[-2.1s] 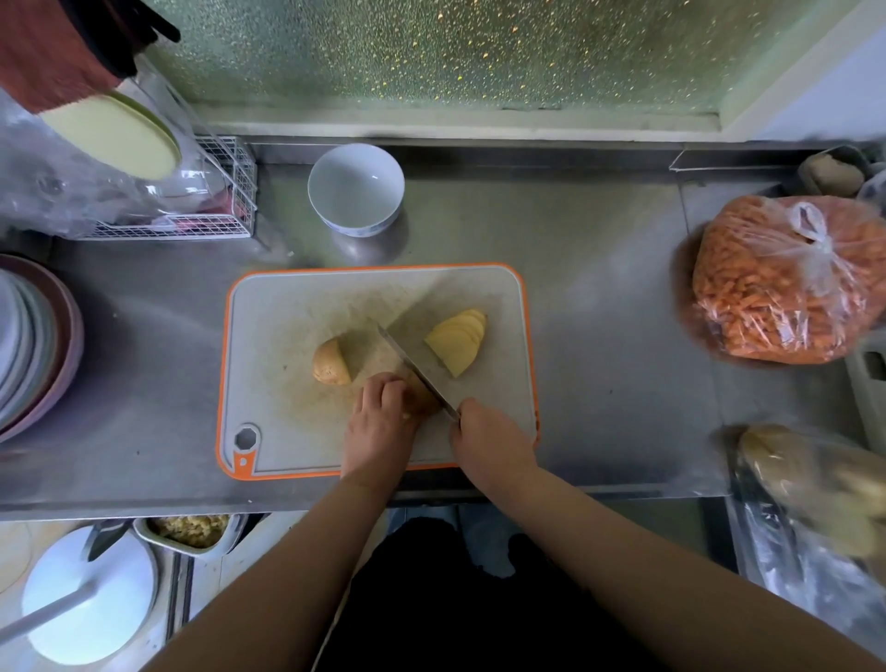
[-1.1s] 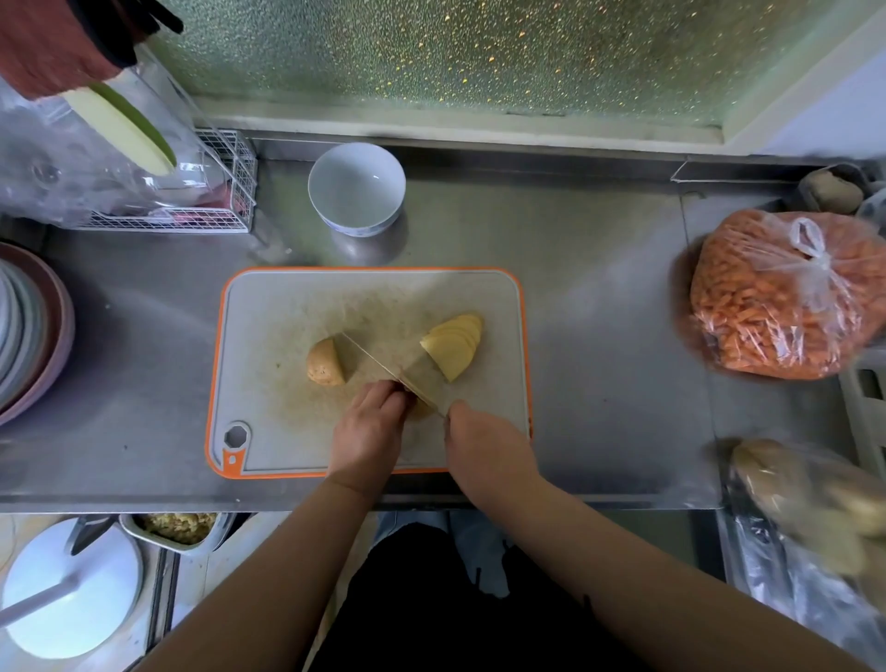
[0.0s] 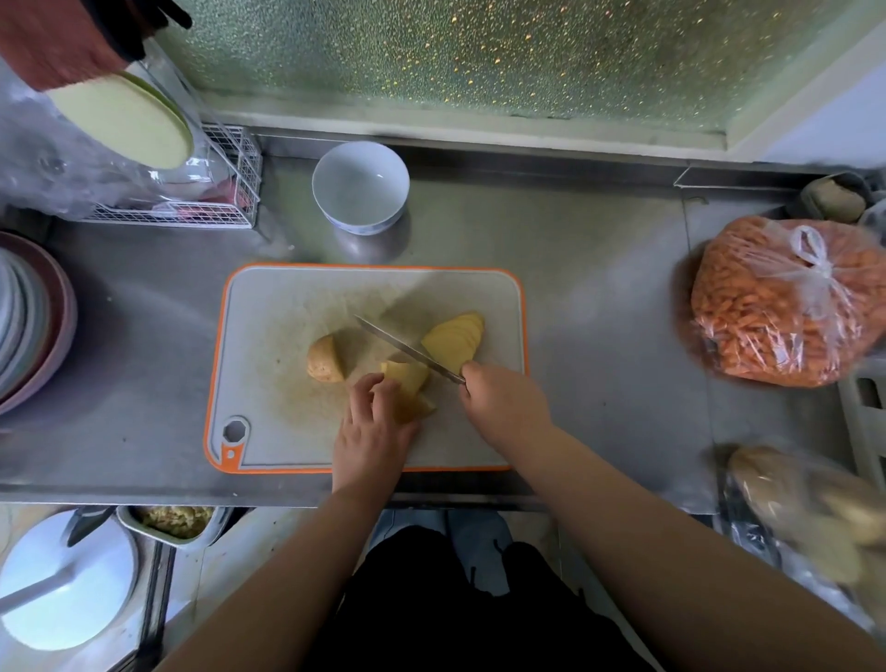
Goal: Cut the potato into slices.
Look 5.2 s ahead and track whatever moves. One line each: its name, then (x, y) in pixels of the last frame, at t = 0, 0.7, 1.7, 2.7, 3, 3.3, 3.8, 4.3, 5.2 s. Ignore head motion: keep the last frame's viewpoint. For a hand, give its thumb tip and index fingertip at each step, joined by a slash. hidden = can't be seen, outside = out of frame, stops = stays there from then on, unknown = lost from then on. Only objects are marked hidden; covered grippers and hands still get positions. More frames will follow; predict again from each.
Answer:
steel kitchen knife: (415, 353) (418, 371) (427, 388) (416, 383) (410, 383) (402, 380) (394, 372) (408, 376) (392, 376)
left hand: (420, 430)/(393, 388) (417, 420)/(387, 371) (421, 416)/(393, 388) (402, 410)/(399, 393) (400, 412)/(398, 393) (398, 410)/(398, 391) (402, 413)/(399, 392) (406, 406)/(403, 398) (397, 405)/(396, 398)
right hand: (466, 375)/(472, 380) (471, 393)/(475, 402) (468, 424)/(475, 435) (458, 419)/(462, 423) (454, 416)/(456, 422) (455, 422)/(452, 417) (455, 421)/(448, 407) (447, 421)/(453, 418) (451, 424)/(444, 413)

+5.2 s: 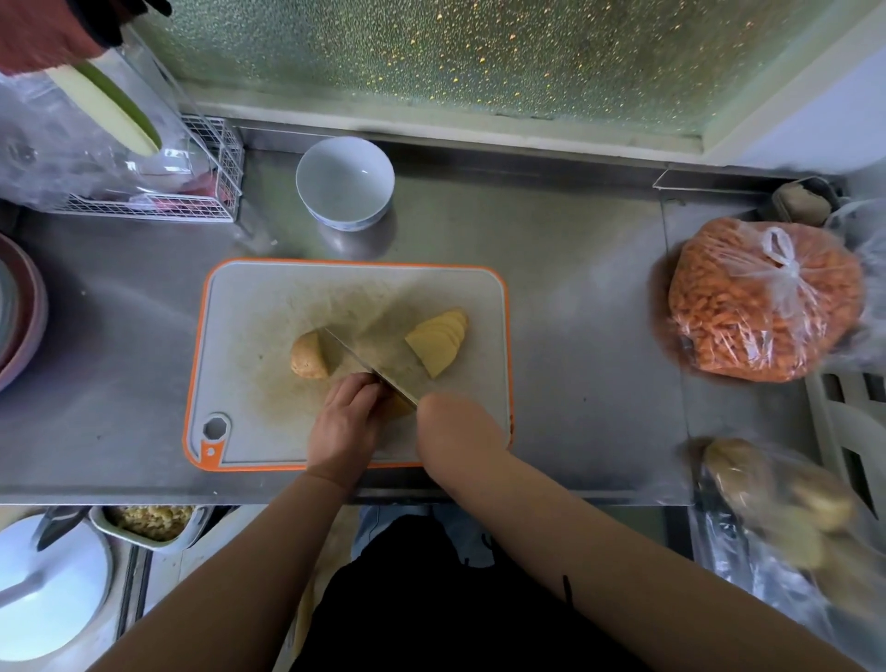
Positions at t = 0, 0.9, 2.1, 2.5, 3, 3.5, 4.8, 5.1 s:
steel kitchen knife: (377, 371) (408, 340) (410, 376) (412, 376) (435, 360) (434, 382) (445, 382) (434, 396)
potato chunk with skin: (385, 400) (385, 389) (380, 388) (376, 389) (363, 342) (357, 339) (365, 346) (356, 337)
left hand: (381, 401)/(381, 394) (411, 412)/(388, 370) (398, 406)/(377, 374) (391, 406)/(388, 383) (374, 344)/(371, 329) (399, 422)/(376, 374) (384, 367)/(382, 345) (395, 390)/(383, 373)
right hand: (436, 419)/(429, 409) (451, 375)/(459, 383) (446, 412)/(455, 422) (448, 411)/(456, 425) (465, 402)/(475, 415) (469, 422)/(477, 439) (477, 426)/(486, 441) (478, 424)/(490, 437)

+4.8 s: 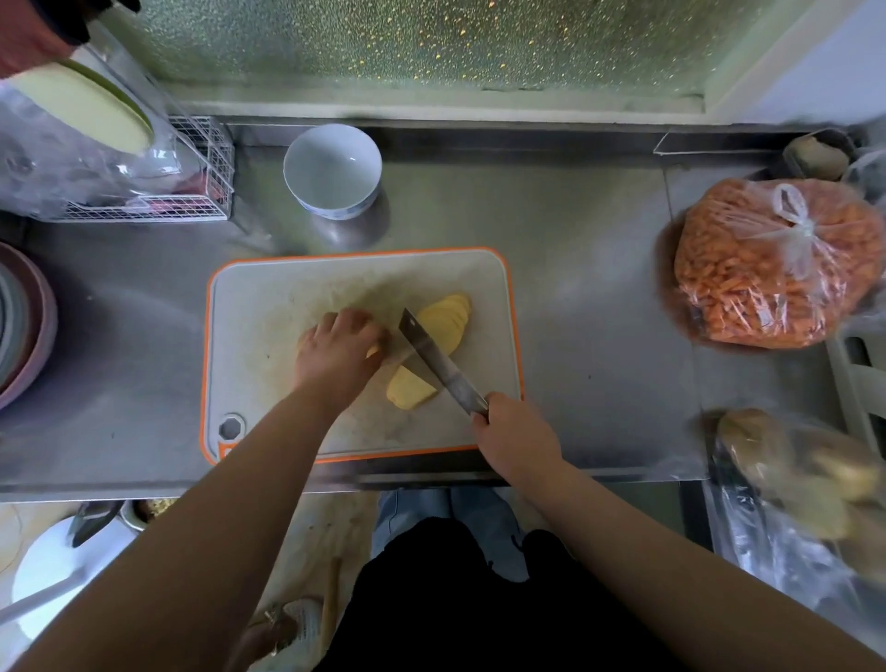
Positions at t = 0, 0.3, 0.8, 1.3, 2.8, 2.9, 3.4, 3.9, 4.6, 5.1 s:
steel kitchen knife: (443, 364) (432, 379) (421, 385) (417, 380) (397, 380) (393, 377) (394, 378) (398, 380) (393, 381) (388, 384)
left hand: (382, 354)/(379, 332) (393, 375)/(380, 359) (409, 395)/(402, 394) (408, 397)/(403, 397) (395, 415)/(399, 399) (394, 411)/(399, 396) (388, 412)/(390, 403) (388, 411)/(391, 403) (383, 410)/(387, 403) (377, 417)/(384, 401)
right hand: (477, 407)/(486, 422) (478, 405)/(491, 418) (470, 415)/(472, 420) (468, 418)/(468, 420) (454, 418)/(455, 416) (454, 418)/(452, 411) (441, 414)/(448, 417) (442, 419)/(448, 420) (439, 421)/(442, 418) (433, 422)/(439, 422)

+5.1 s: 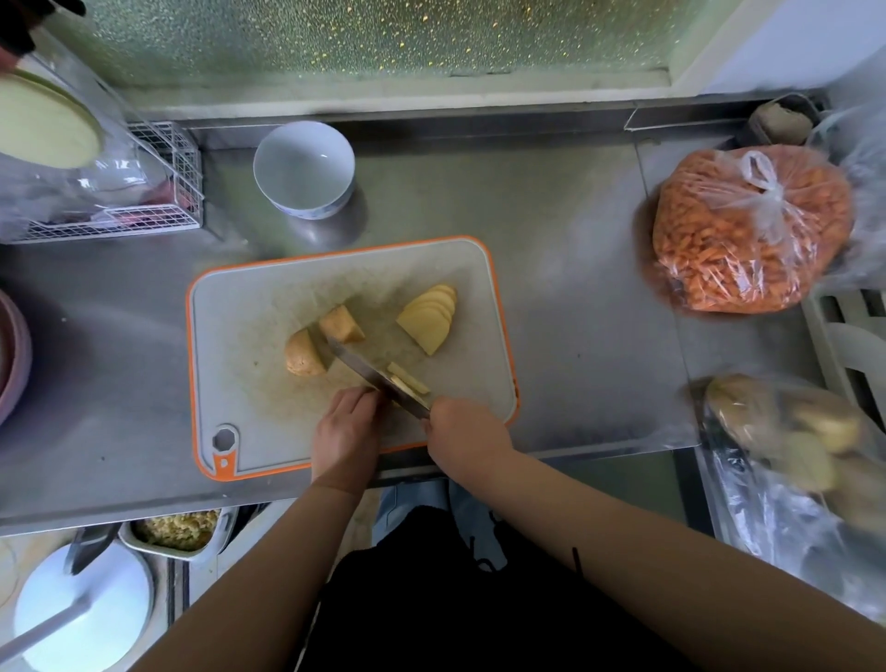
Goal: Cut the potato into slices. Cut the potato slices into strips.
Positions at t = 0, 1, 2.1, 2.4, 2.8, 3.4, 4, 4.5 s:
steel kitchen knife: (381, 381) (409, 405) (410, 391) (425, 390) (446, 339) (432, 353) (420, 371) (429, 367)
left hand: (373, 415)/(378, 399) (416, 392)/(420, 387) (413, 379)/(418, 376) (435, 332)/(433, 336) (399, 422)/(411, 381) (402, 399)/(384, 371) (392, 423)/(375, 371) (383, 428)/(378, 363)
right hand: (429, 415)/(435, 415) (417, 408)/(428, 405) (466, 442)/(473, 428) (456, 401)/(476, 404) (474, 382)/(494, 388) (463, 389)/(482, 398) (465, 394)/(482, 399) (466, 395)/(483, 402)

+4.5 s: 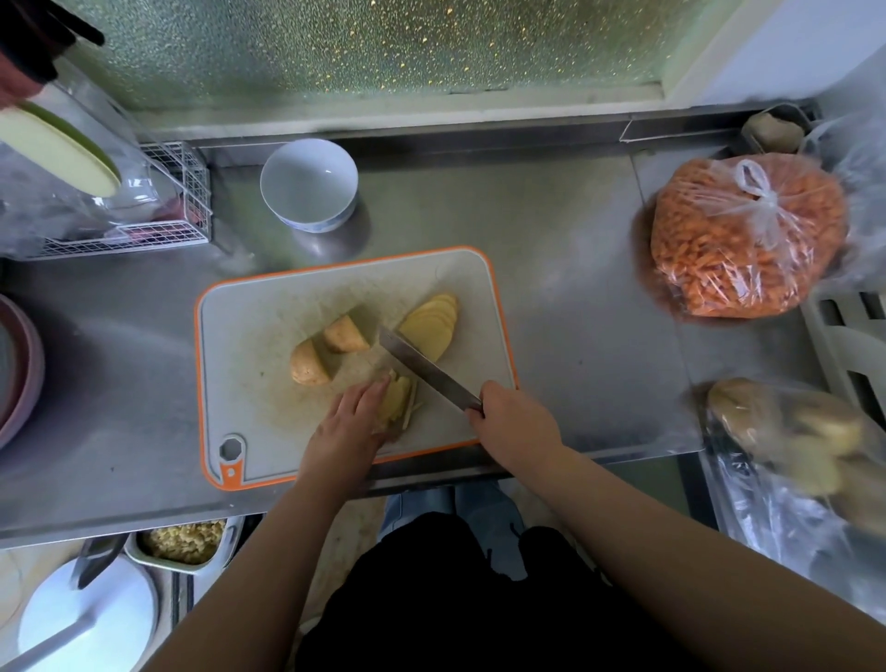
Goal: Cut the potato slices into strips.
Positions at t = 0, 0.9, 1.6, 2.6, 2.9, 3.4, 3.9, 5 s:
steel kitchen knife: (432, 374) (427, 373) (427, 372) (414, 382) (399, 390) (415, 374) (396, 394) (402, 378)
bunch of cut potato pieces: (396, 403) (403, 394) (406, 388) (403, 394) (404, 396) (401, 393) (408, 385) (408, 403)
left hand: (387, 435)/(382, 372) (410, 411)/(388, 382) (411, 399)/(400, 404) (404, 408)/(397, 409) (405, 409)/(397, 407) (404, 413)/(398, 413) (402, 415)/(391, 410) (402, 416)/(397, 417)
right hand: (469, 402)/(486, 409) (462, 400)/(482, 407) (461, 405)/(476, 408) (455, 413)/(472, 420) (456, 425)/(459, 421) (450, 412)/(468, 417) (448, 422)/(452, 416) (435, 417)/(455, 418)

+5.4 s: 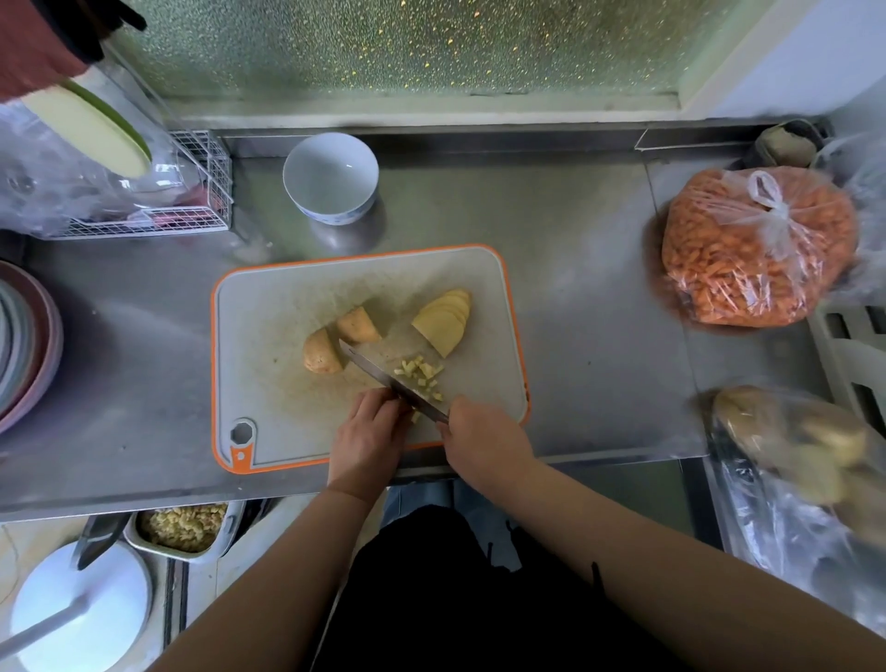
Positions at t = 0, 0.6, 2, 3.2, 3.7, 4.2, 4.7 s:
steel kitchen knife: (396, 385) (411, 369) (385, 390) (397, 340) (417, 328) (425, 378) (438, 380)
bunch of cut potato pieces: (418, 381) (413, 405) (416, 383) (419, 392) (412, 383) stops
left hand: (407, 409)/(401, 407) (403, 412)/(401, 408) (385, 438)/(386, 412) (414, 407)/(416, 385) (408, 399)/(409, 382) (412, 290)/(409, 260) (441, 315)/(463, 276)
right hand: (441, 416)/(453, 417) (444, 409)/(461, 411) (435, 420)/(439, 415) (430, 387)/(439, 399) (441, 379)/(462, 396) (471, 387)/(482, 380) (492, 408)/(504, 394)

